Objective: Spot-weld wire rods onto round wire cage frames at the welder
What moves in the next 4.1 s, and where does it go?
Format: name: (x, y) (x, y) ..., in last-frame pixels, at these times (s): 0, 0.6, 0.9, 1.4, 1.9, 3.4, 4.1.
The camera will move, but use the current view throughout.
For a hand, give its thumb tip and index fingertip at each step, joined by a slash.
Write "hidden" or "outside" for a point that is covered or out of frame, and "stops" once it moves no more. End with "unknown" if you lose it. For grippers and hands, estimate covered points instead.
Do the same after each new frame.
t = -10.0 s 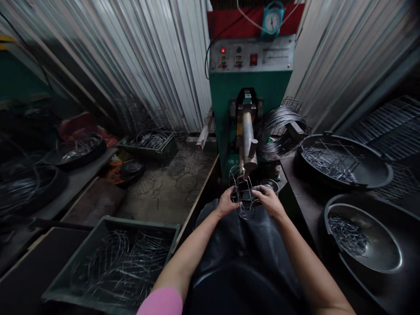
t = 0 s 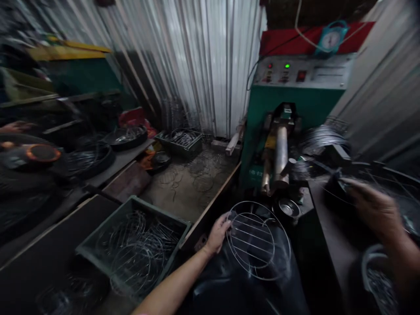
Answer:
round wire rack frame: (257, 240) (252, 248) (255, 251) (253, 250) (253, 249) (260, 249) (249, 249)
thin wire ring: (316, 168) (304, 220) (335, 214) hidden hidden (330, 267) (251, 246)
left hand: (232, 221)/(232, 213) (228, 234)/(228, 222) (230, 237)/(230, 223) (227, 233)/(229, 219) (226, 233)/(228, 219) (234, 232)/(234, 221) (214, 220)/(225, 227)
right hand: (347, 192)/(340, 181) (311, 259)/(298, 250) (377, 248)/(366, 233) unknown

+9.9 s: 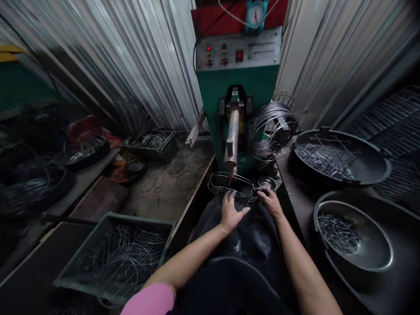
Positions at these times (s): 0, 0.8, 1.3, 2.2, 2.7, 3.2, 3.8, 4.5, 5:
round wire rack frame: (234, 190) (234, 191) (221, 190) (219, 204) (222, 202) (225, 198) (216, 191) (220, 192) (225, 186)
thin wire ring: (232, 184) (232, 186) (221, 186) (221, 199) (224, 197) (227, 193) (215, 185) (219, 186) (224, 181)
metal pliers: hidden hidden hidden outside outside (359, 300) (225, 201) (228, 195) (231, 183)
left hand: (247, 207)/(236, 192) (242, 204)/(234, 196) (231, 199)/(224, 195) (220, 208)/(214, 204) (224, 208)/(217, 204) (224, 205)/(217, 201) (224, 199)/(215, 195) (227, 200)/(218, 196) (231, 192)/(223, 190)
right hand: (257, 191)/(257, 190) (246, 200)/(251, 201) (228, 195)/(235, 195) (242, 216)/(242, 210) outside (340, 288)/(341, 280) (238, 211)/(231, 201) (236, 196)/(238, 192) (238, 188)/(240, 186)

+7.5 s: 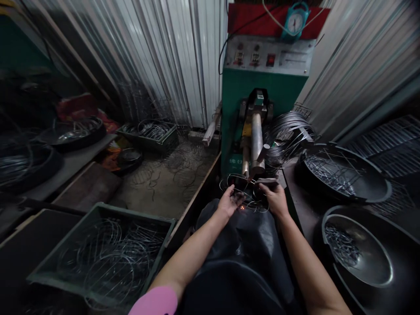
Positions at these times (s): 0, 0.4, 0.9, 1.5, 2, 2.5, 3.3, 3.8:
metal pliers: (266, 181) (286, 187) (275, 198) (261, 180) (279, 192) (266, 187) (258, 178) (270, 185)
left hand: (233, 187)/(233, 192) (258, 208)/(247, 194) (257, 206)/(246, 199) (249, 192)/(236, 190) (240, 192)/(230, 193) (233, 191)/(225, 193) (233, 187)/(230, 191) (233, 188)/(228, 191)
right hand: (261, 183)/(262, 181) (281, 184)/(282, 183) (268, 199)/(268, 196) (253, 183)/(254, 182) (275, 191)/(275, 190) (258, 190)/(258, 189) (252, 182)/(253, 180) (266, 186)/(267, 183)

